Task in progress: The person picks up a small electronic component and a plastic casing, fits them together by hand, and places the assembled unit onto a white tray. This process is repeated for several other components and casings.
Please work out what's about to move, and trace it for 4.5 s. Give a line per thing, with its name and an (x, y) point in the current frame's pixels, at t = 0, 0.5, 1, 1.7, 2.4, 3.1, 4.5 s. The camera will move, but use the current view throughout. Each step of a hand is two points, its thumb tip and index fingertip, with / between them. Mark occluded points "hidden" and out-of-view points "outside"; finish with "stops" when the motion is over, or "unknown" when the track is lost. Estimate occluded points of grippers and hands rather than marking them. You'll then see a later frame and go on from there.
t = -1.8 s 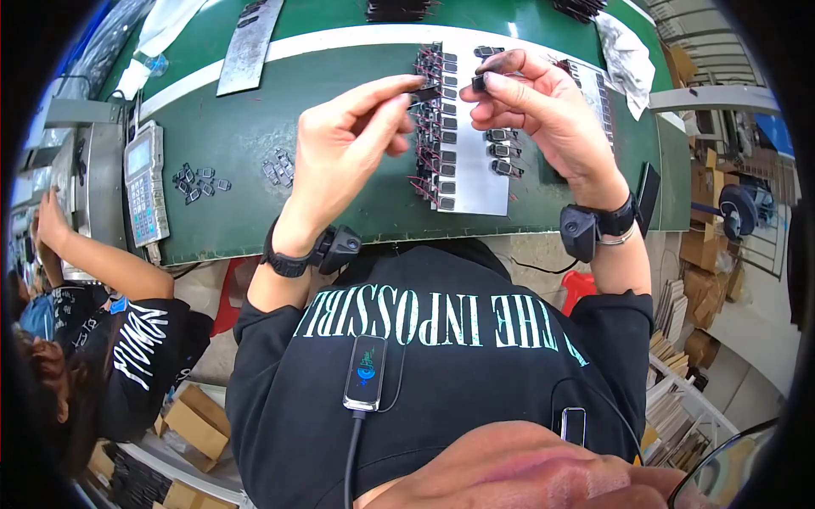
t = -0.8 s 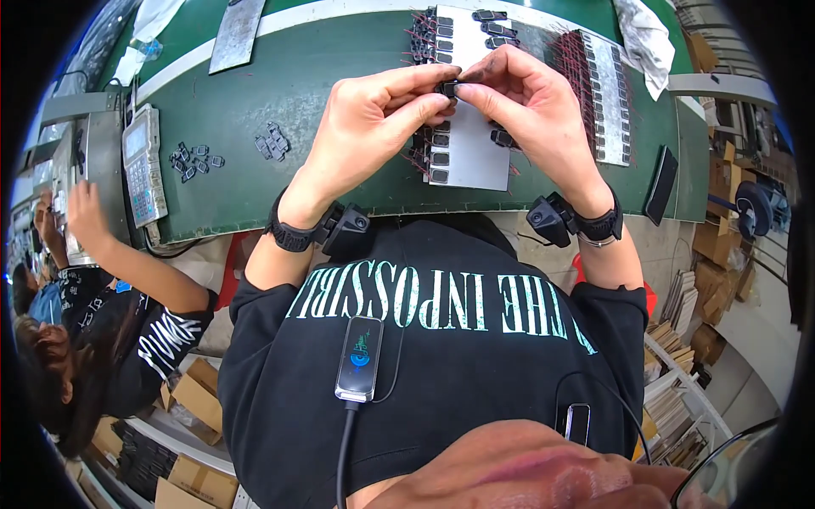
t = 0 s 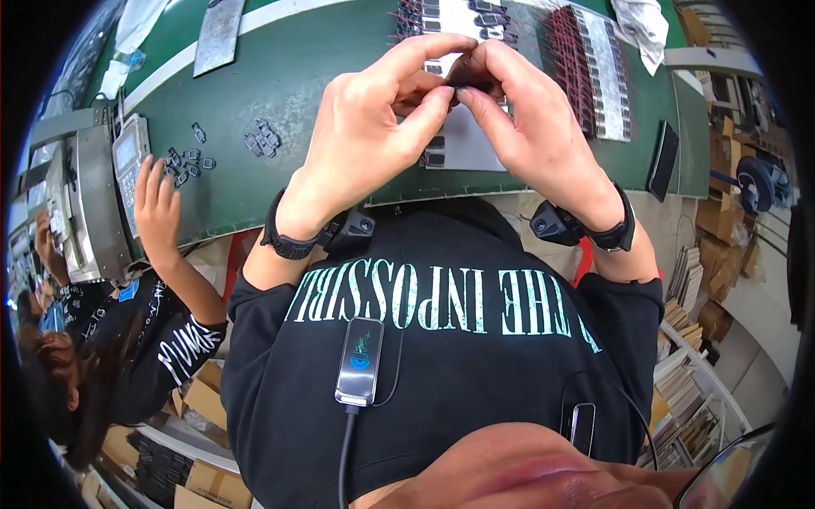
black plastic casing: (457, 92) (503, 136) (493, 143) stops
small wired electronic component: (458, 92) (501, 136) (489, 141) stops
black plastic casing: hidden hidden hidden (279, 130) (395, 80) (413, 73) (437, 85)
small wired electronic component: hidden hidden hidden outside (405, 81) (419, 72) (440, 84)
left hand: (445, 100)/(456, 41) (438, 84)/(446, 40) (256, 84)/(260, 66) (295, 130)/(279, 128) (390, 86)/(393, 60) (417, 87)/(415, 53) (438, 93)/(445, 60)
right hand: (461, 98)/(456, 74) (518, 147)/(519, 135) outside outside (438, 70)/(431, 53) (439, 69)/(436, 58) (466, 79)/(451, 62)

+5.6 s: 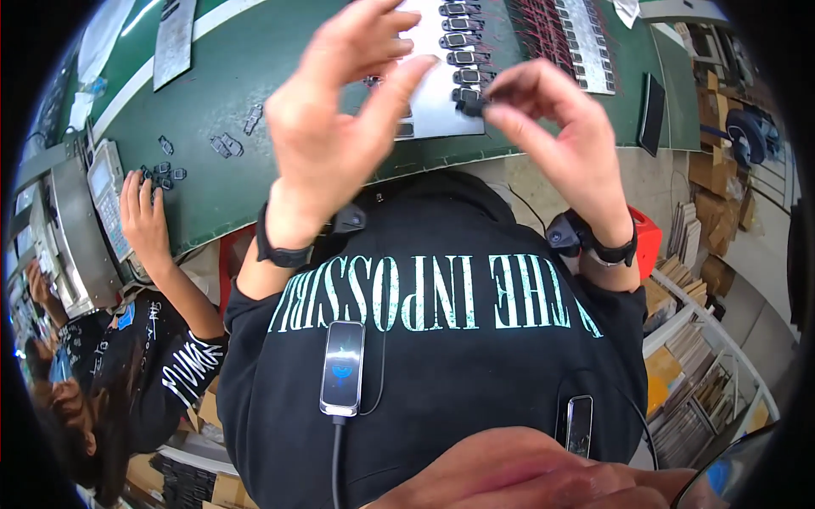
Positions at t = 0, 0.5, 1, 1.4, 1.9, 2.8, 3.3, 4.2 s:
black plastic casing: (472, 108) (496, 142) stops
small wired electronic component: (471, 108) (493, 141) stops
black plastic casing: hidden hidden hidden (261, 115) (284, 66) (413, 33) (404, 36) (392, 27)
small wired electronic component: hidden hidden hidden outside outside (416, 34) (407, 36) (394, 26)
left hand: (424, 39)/outside (318, 55)/(324, 31) (213, 130)/(212, 116) (277, 115)/(266, 106) (292, 57)/(287, 39) (389, 30)/(406, 10) (387, 36)/(397, 16) (387, 33)/(386, 19)
right hand: (494, 101)/(494, 83) (543, 81)/(537, 62) outside outside outside (436, 33)/(432, 20) (424, 35)/(430, 26) (417, 25)/(419, 7)

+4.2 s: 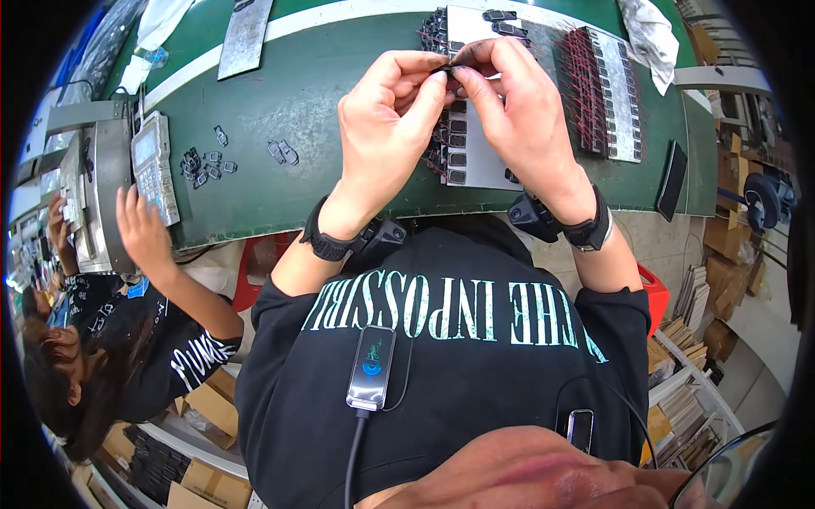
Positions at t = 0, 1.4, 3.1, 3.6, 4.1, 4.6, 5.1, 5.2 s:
black plastic casing: (448, 71) (434, 1) (466, 20) stops
small wired electronic component: (450, 71) (429, 1) (461, 19) stops
black plastic casing: hidden hidden hidden (324, 148) (351, 105) (437, 86) (446, 86) (445, 87)
small wired electronic component: hidden (460, 60) (551, 48) (536, 69) (461, 88) (445, 95) (448, 86) (446, 86)
left hand: (440, 76)/(440, 64) (410, 2)/outside (320, 150)/(311, 142) (329, 157)/(319, 138) (352, 125)/(341, 106) (426, 93)/(429, 81) (433, 94)/(439, 85) (435, 94)/(438, 85)
right hand: (464, 72)/(467, 57) (476, 61)/(470, 38) (557, 42)/(533, 27) (546, 65)/(526, 52) (477, 89)/(463, 75) (463, 94)/(464, 82) stops

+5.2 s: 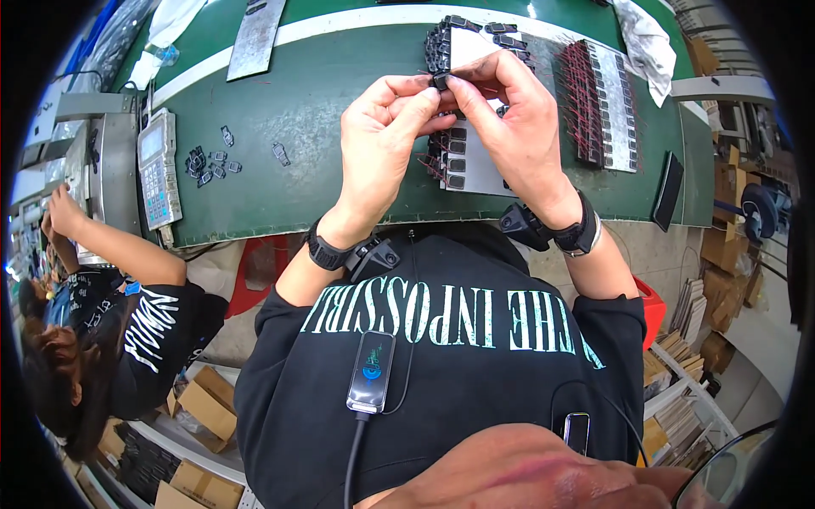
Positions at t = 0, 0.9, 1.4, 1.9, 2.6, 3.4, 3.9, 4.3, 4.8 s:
black plastic casing: (439, 83) (389, 49) (446, 32) (465, 36) stops
small wired electronic component: (441, 83) (382, 53) (441, 32) (460, 35) stops
black plastic casing: (280, 154) (280, 154) (280, 154) (280, 154) (275, 149) (476, 91) (478, 99) (473, 99) (470, 95)
small wired electronic component: hidden hidden (470, 75) (523, 72) (497, 74) (470, 117) (478, 97) (473, 98) (470, 95)
left hand: (429, 91)/(434, 83) (377, 60)/(380, 55) (426, 29)/(421, 19) (400, 26)/(400, 23) (283, 149)/(275, 147) (466, 90)/(474, 64) (459, 96)/(471, 77) (455, 98)/(470, 81) (455, 99)/(466, 81)
right hand: (458, 85)/(463, 78) (474, 69)/(473, 53) (480, 71)/(479, 54) (541, 75)/(527, 69) (513, 79)/(503, 60) (485, 126)/(481, 106) (500, 102)/(494, 90) (489, 102)/(487, 94) (482, 99)/(483, 79)

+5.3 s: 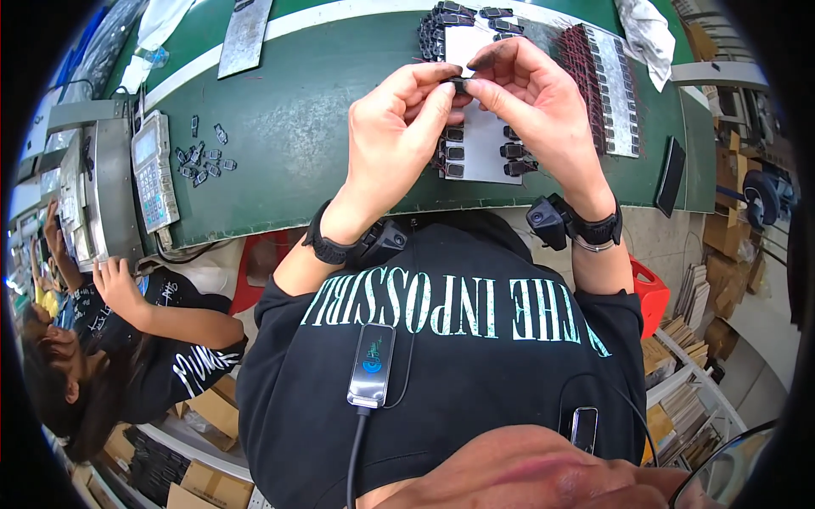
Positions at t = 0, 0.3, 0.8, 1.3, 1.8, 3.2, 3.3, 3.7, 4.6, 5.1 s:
black plastic casing: (458, 85) (456, 86) (404, 37) (458, 36) (445, 25) (442, 25) (437, 25) (435, 27) (342, 33) (390, 16)
small wired electronic component: (460, 85) (455, 86) (399, 39) (450, 36) (442, 27) (438, 26) (434, 26) (432, 29) (347, 35) (399, 18)
small wired electronic component: hidden hidden hidden (461, 75) (487, 62) (531, 65) (523, 64) (488, 66) (482, 51) hidden
bunch of black wired units: hidden hidden hidden hidden hidden hidden hidden (437, 41) (363, 58) (416, 59)
left hand: (448, 87)/(455, 72) (439, 84)/(448, 71) (400, 48)/(406, 36) (438, 34)/(418, 9) (446, 40)/(441, 21) (427, 33)/(425, 28) (422, 32)/(421, 29) (418, 32)/(417, 28) (335, 41)/(342, 31) (373, 27)/(387, 12)
right hand: (476, 84)/(469, 63) (472, 81)/(465, 62) (483, 70)/(479, 49) (469, 77)/(464, 64) (504, 66)/(492, 51) (538, 72)/(530, 57) (534, 70)/(527, 59) (503, 73)/(496, 61) (491, 46)/(466, 44) (426, 83)/(413, 94)

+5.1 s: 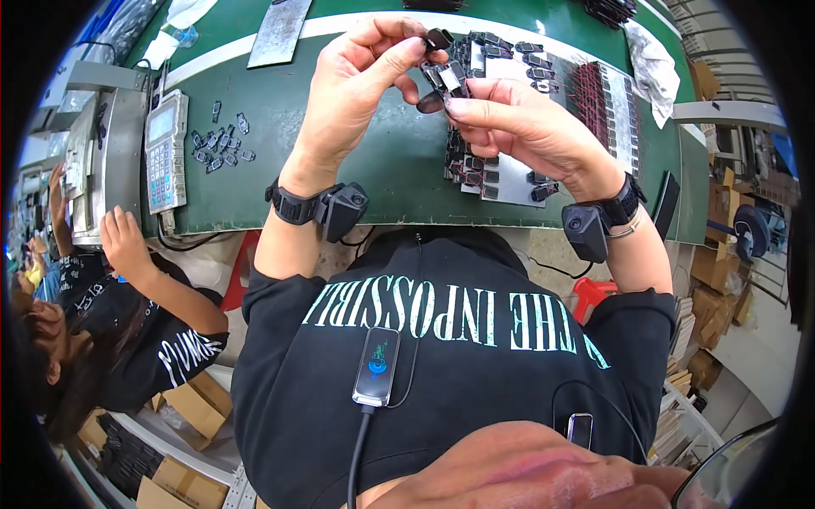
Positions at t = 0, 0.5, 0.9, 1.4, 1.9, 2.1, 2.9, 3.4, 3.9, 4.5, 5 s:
black plastic casing: (438, 39) (443, 50) (438, 44) (374, 39) hidden hidden hidden hidden hidden hidden hidden
small wired electronic component: (436, 39) (439, 50) (434, 44) (371, 39) hidden hidden hidden hidden hidden hidden hidden
bunch of black wired units: (444, 80) (446, 88) (446, 85) (446, 95) (442, 95) (441, 100) (445, 98) (447, 95) (451, 85) (454, 80) (456, 80)
left hand: (412, 44)/(425, 32) (422, 55)/(429, 44) (413, 49)/(419, 38) (350, 41)/(360, 40) (421, 80)/(423, 89) (423, 87)/(429, 95) (420, 92)/(430, 81) (419, 90)/(428, 78) (418, 84)/(429, 73) (422, 91)/(428, 72) (421, 94)/(431, 74)
right hand: (453, 103)/(437, 112) (447, 109)/(438, 131) (449, 109)/(443, 130) (449, 117)/(441, 139) (444, 121)/(439, 139) (443, 123)/(437, 139) (448, 113)/(440, 125) (448, 102)/(446, 119) (455, 95)/(470, 120) (458, 87)/(468, 113) (455, 89)/(455, 107)

